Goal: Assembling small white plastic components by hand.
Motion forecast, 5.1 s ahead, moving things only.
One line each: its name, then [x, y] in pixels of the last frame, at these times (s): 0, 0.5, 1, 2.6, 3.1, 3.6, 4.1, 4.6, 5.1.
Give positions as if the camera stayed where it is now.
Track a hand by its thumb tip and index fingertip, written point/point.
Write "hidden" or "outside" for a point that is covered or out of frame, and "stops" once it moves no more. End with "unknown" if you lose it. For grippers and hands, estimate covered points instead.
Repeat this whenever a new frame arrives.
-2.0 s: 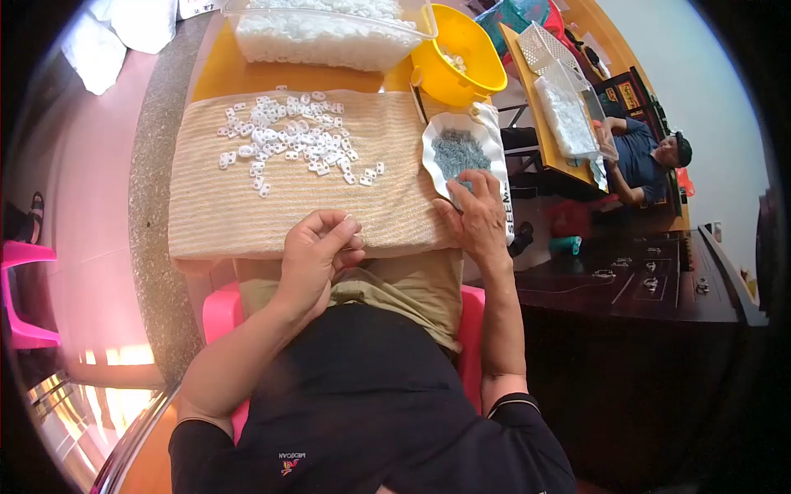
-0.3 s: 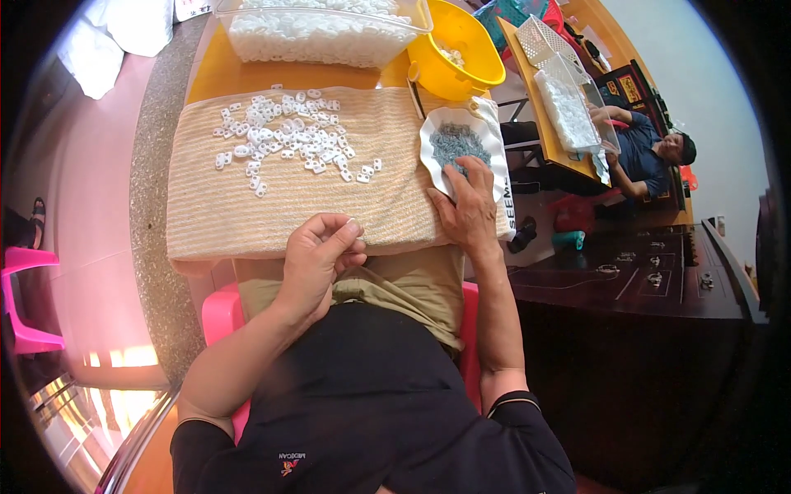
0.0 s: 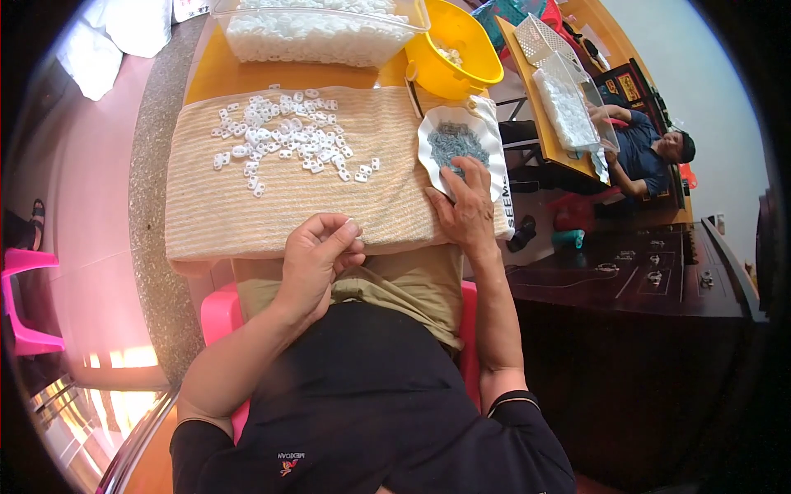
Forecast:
right hand: [435, 191]/[447, 171] [438, 191]/[445, 183] [446, 191]/[450, 187] [392, 258]/[394, 254] [394, 250]/[391, 255] [393, 253]/[392, 252] [393, 253]/[391, 256] [394, 243]/[387, 253] [395, 248]/[387, 250]

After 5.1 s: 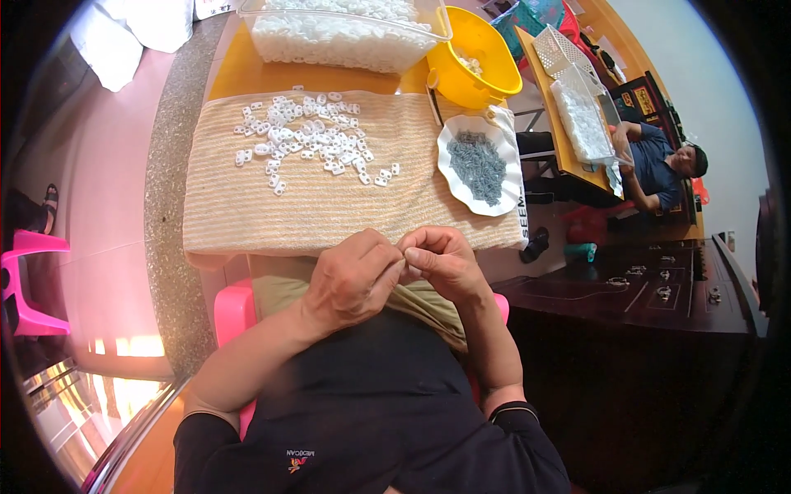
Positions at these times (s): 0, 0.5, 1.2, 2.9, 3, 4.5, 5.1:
left hand: [397, 262]/[397, 259] [393, 257]/[389, 255] [394, 253]/[389, 256] [385, 241]/[387, 232] stops
right hand: [411, 252]/[403, 254] [417, 249]/[416, 240] [454, 196]/[455, 189] [401, 239]/[397, 239] [401, 240]/[398, 239] [399, 241]/[392, 241] [399, 239]/[392, 246]

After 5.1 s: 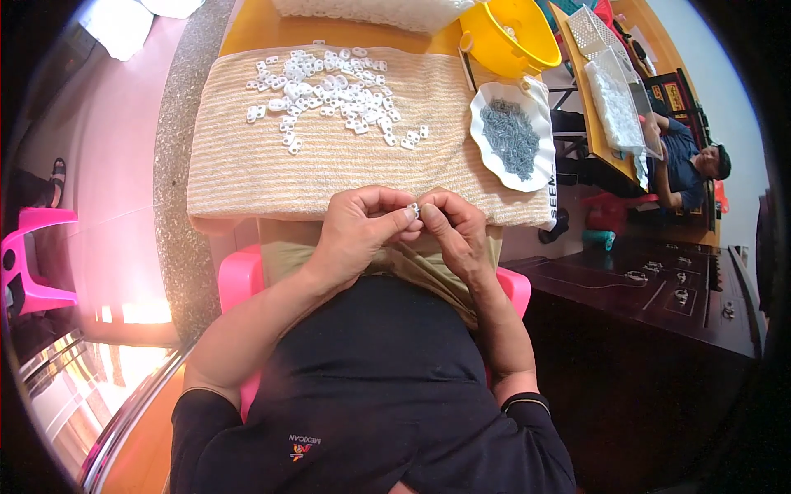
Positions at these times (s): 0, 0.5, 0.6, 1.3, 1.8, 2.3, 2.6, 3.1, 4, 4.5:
small white plastic base piece: [414, 210] [410, 212] [409, 210] [408, 201] [396, 188] [386, 180] stops
white plastic oval cover: hidden hidden hidden hidden hidden hidden hidden hidden [393, 102] [410, 142]
left hand: [409, 211]/[414, 202] [409, 212]/[412, 203] [409, 211]/[412, 202] [404, 202]/[408, 194] [394, 189]/[396, 182] [386, 184]/[387, 176] stops
right hand: [425, 208]/[417, 215] [420, 207]/[413, 218] [421, 206]/[413, 216] [438, 200]/[424, 190] [432, 155]/[425, 146] [337, 86]/[334, 75] [315, 95]/[311, 85] [358, 103]/[356, 90] [404, 109]/[404, 101] [420, 146]/[417, 139]

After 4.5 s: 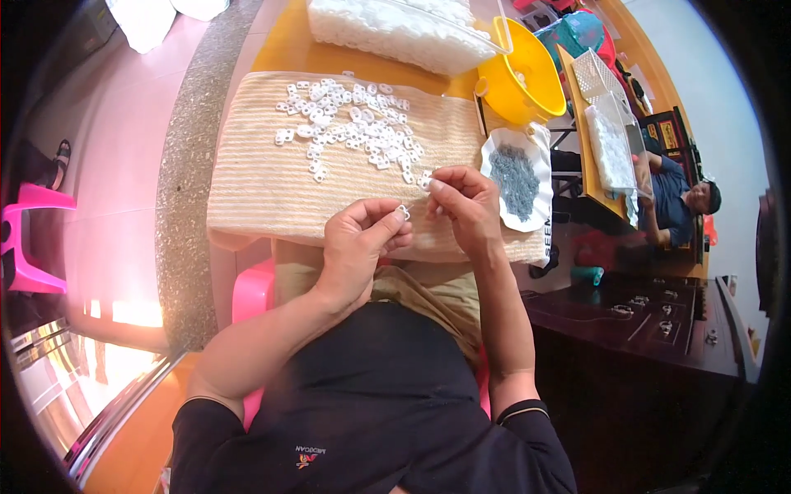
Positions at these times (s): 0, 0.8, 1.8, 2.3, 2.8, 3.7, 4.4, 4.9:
small white plastic base piece: [403, 212] [404, 214] [407, 214] [410, 216] [411, 216] [415, 220] stops
white plastic oval cover: [426, 180] [416, 217] [412, 218] [414, 222] [417, 225] [418, 228] [425, 218] [428, 219]
left hand: [398, 215]/[399, 206] [395, 211]/[396, 204] [398, 215]/[399, 205] [400, 218]/[402, 208] [404, 219]/[405, 211] [407, 222]/[410, 214] stops
right hand: [436, 185]/[433, 178] [423, 224]/[419, 209] [421, 225]/[411, 214] [421, 231]/[410, 213] [422, 232]/[413, 217] [424, 235]/[411, 219] [429, 227]/[420, 207] [433, 226]/[423, 206]

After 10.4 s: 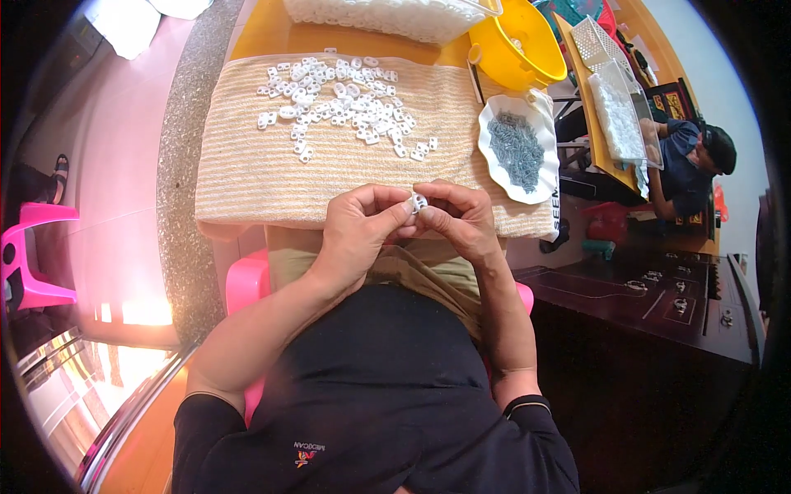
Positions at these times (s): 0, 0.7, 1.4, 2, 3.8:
right hand: [423, 212]/[414, 190] [423, 216]/[414, 194] [428, 224]/[415, 198] [431, 222]/[418, 199] [469, 110]/[467, 97]

